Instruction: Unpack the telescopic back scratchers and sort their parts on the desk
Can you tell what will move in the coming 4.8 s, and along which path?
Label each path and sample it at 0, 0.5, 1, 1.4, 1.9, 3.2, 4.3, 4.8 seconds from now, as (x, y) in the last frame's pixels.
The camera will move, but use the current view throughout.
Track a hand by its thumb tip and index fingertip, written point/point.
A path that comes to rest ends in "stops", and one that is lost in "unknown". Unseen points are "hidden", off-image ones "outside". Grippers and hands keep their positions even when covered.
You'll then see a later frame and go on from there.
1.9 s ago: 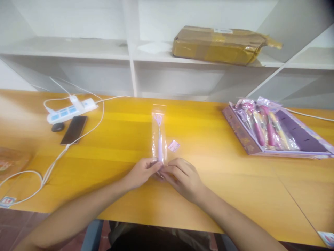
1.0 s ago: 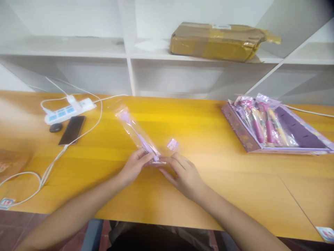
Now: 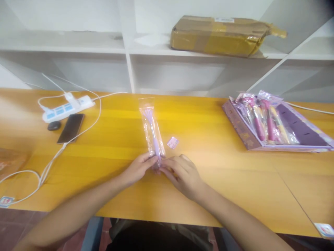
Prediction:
purple back scratcher in clear bag: (153, 135) (154, 132) (152, 135) (155, 137) (155, 137) (148, 171) (151, 180) (155, 189)
left hand: (160, 157)/(163, 161) (164, 171)/(165, 163) (165, 170)/(166, 163) (164, 168)/(167, 159) (163, 166)/(168, 164) (137, 131)/(135, 123) (145, 136)/(146, 139) (148, 140)/(147, 141)

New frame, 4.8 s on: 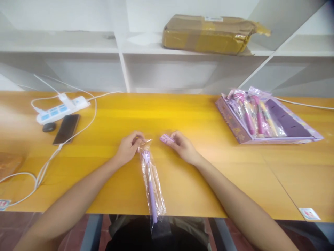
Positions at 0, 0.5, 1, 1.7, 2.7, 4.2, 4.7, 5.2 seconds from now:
purple back scratcher in clear bag: (151, 185) (158, 198) (159, 200) (158, 199) (159, 201) stops
small pink label card: (166, 139) (160, 145) (162, 143) (158, 148) (159, 151) (157, 155) (157, 157) (156, 159)
left hand: (143, 138)/(142, 139) (152, 150)/(158, 147) (147, 144)/(157, 145) (143, 142)/(155, 145) (149, 150)/(159, 146) (151, 152)/(158, 144) (157, 160)/(159, 154) (157, 159)/(157, 156)
right hand: (167, 140)/(169, 141) (165, 145)/(160, 145) (166, 145)/(164, 144) (164, 148)/(162, 146) (167, 149)/(161, 148) (161, 154)/(161, 138) (160, 155)/(157, 152) (161, 157)/(159, 157)

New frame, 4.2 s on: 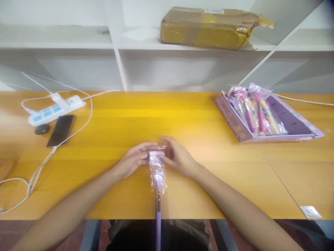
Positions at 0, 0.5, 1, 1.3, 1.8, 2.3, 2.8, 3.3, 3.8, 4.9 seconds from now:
small pink label card: (157, 158) (156, 160) (155, 161) (156, 164) (156, 162) (156, 158) (156, 158) (154, 157) (155, 155) (156, 153)
left hand: (150, 154)/(157, 145) (156, 161)/(158, 155) (156, 161)/(157, 157) (154, 156)/(155, 159) (156, 162)/(154, 159) (156, 162)/(156, 152) (156, 162)/(154, 148) (153, 161)/(154, 148) (151, 158)/(153, 153) (153, 155)/(153, 152)
right hand: (160, 155)/(160, 139) (159, 157)/(157, 154) (161, 159)/(159, 159) (162, 160)/(159, 162) (164, 154)/(161, 154) (157, 160)/(167, 163) (156, 161)/(163, 165) (159, 159)/(164, 165) (162, 156)/(168, 161) (163, 154)/(167, 159)

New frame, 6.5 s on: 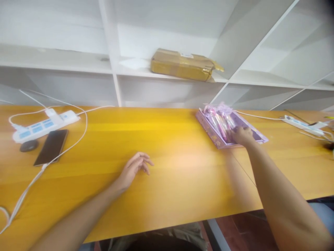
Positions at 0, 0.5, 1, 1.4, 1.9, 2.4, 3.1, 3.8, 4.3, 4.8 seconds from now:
purple back scratcher in clear bag: (235, 127) hidden hidden hidden hidden hidden hidden hidden (167, 184) (167, 184)
bundle of bagged back scratchers: (221, 122) (221, 122) (222, 121) (224, 120) (226, 117) (314, 96) (157, 153) (145, 166) (144, 164) (143, 163)
blue back scratcher in clear bag: hidden hidden hidden hidden hidden (244, 123) (244, 123) (244, 123) (226, 120) (218, 119)
left hand: (143, 157)/(148, 160) (147, 160)/(150, 165) (147, 161)/(151, 167) (147, 161)/(150, 167) (142, 159)/(139, 167) (142, 159)/(138, 166) (146, 161)/(153, 155) (148, 162)/(146, 156) (146, 159)/(145, 158) (145, 158)/(143, 158)

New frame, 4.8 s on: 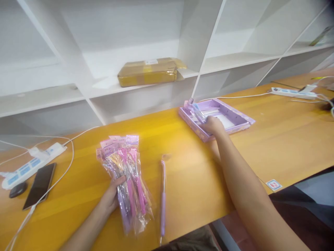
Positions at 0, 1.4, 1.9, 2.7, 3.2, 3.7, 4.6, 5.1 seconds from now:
bundle of bagged back scratchers: (127, 181) (144, 184) (132, 169) (133, 165) (111, 155) (89, 158) (87, 160) (87, 160)
blue back scratcher in clear bag: (199, 114) (171, 175) (144, 150) hidden hidden hidden (117, 146) (117, 146)
left hand: (127, 177)/(128, 175) (132, 183)/(120, 168) (114, 167)/(111, 156) (116, 174)/(107, 160) (98, 173)/(97, 157) (65, 171)/(72, 164) (123, 185)/(132, 178) (93, 199)/(98, 202)
right hand: (200, 126)/(205, 123) (176, 192)/(181, 168) (150, 161)/(149, 145) (155, 161)/(156, 144) (114, 167)/(118, 148) (107, 167)/(106, 150) (143, 164)/(135, 164) (142, 166)/(135, 165)

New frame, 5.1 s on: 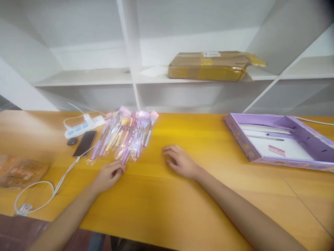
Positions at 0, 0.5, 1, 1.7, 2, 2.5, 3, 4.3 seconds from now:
blue back scratcher in clear bag: (149, 132) (149, 132) (157, 136) (142, 184) (136, 189) (139, 189) (139, 190) (138, 193)
left hand: (120, 171)/(123, 175) (130, 178)/(129, 184) (152, 166)/(151, 173) (154, 153)/(154, 151) (158, 155)/(158, 162) (160, 159)/(159, 162) stops
right hand: (168, 161)/(162, 157) (163, 147)/(161, 147) (155, 142)/(159, 147) (166, 157)/(167, 163) (168, 157)/(171, 158) (161, 159)/(160, 157) (162, 160)/(159, 154) (162, 160)/(161, 158)

